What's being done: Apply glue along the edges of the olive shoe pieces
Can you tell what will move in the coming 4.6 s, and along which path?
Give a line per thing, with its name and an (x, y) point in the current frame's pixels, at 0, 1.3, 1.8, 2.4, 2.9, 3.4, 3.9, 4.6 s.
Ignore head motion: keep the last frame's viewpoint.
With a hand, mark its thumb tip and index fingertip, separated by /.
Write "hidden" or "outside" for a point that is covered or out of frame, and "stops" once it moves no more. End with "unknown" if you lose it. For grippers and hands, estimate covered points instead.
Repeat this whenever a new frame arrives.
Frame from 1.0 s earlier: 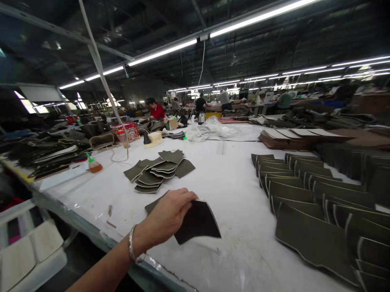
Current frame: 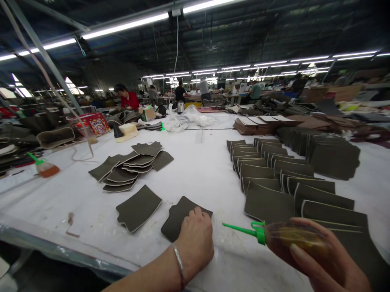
glue bottle with green nozzle: (292, 242) (247, 223) (245, 232) (242, 243) (242, 244) (241, 247) (244, 245) (252, 230)
left hand: (204, 238)/(205, 225) (198, 231)/(203, 230) (196, 230)/(201, 231) (195, 231)/(207, 225) (196, 231)/(207, 227) (197, 231)/(209, 220) (197, 231)/(210, 218) (197, 229)/(212, 217)
right hand: (293, 245)/(295, 222) (237, 224)/(244, 206) (237, 227)/(244, 210) (234, 238)/(240, 219) (233, 244)/(239, 225) (236, 242)/(241, 222) (237, 247)/(241, 225) (244, 229)/(251, 211)

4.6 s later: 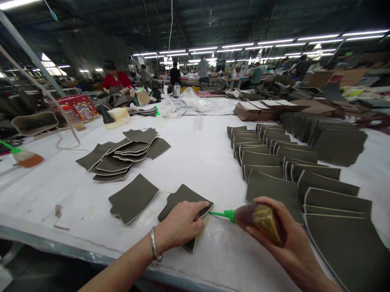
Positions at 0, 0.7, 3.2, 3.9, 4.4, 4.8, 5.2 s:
glue bottle with green nozzle: (257, 221) (295, 241) hidden hidden (258, 227) (268, 207) (230, 215)
olive shoe piece: (185, 207) (190, 216) (265, 190) stops
olive shoe piece: (133, 199) (133, 199) (133, 199) (157, 214) (154, 211) (152, 209) (155, 213)
left hand: (197, 220)/(212, 206) (180, 201)/(181, 189) (256, 226)/(244, 193) (160, 238)/(170, 218) (163, 238)/(169, 225) (161, 216)/(166, 222) (168, 214)/(175, 217)
right hand: (249, 220)/(256, 200) (297, 227)/(278, 216) unknown

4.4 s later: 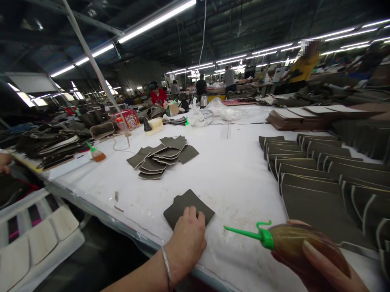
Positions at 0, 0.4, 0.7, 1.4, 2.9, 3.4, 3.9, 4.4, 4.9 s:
glue bottle with green nozzle: (305, 249) (318, 227) (269, 227) (249, 223) (252, 228) (248, 243) (249, 244) (246, 247) (251, 235)
left hand: (197, 236)/(202, 226) (196, 216)/(199, 222) (202, 215)/(208, 220) (205, 220)/(210, 220) (205, 221)/(213, 213) stops
right hand: (302, 244)/(292, 225) (319, 225)/(309, 209) (259, 228)/(268, 204) (238, 222)/(242, 205) (244, 227)/(250, 211) (239, 235)/(245, 218) (239, 241)/(246, 224) (240, 242)/(244, 223) (245, 236)/(249, 216)

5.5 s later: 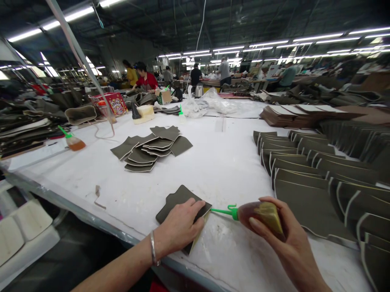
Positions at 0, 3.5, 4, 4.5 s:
glue bottle with green nozzle: (261, 218) hidden hidden (312, 245)
olive shoe piece: (183, 208) (314, 224) stops
olive shoe piece: (181, 146) (207, 224) (196, 209) (194, 208)
left hand: (201, 216)/(207, 206) (212, 211)/(213, 193) (212, 231)/(211, 212) (207, 217)/(216, 207)

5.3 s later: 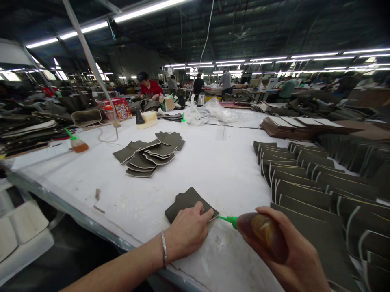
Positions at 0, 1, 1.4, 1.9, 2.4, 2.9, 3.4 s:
glue bottle with green nozzle: (262, 233) (260, 240) (254, 250) (254, 249) (251, 259) (260, 243) (268, 238)
right hand: (248, 233)/(256, 214) (250, 238)/(257, 219) (248, 243)/(254, 225) (244, 248)/(250, 230) (243, 253)/(248, 232) (249, 243)/(257, 223) (258, 236)/(267, 219)

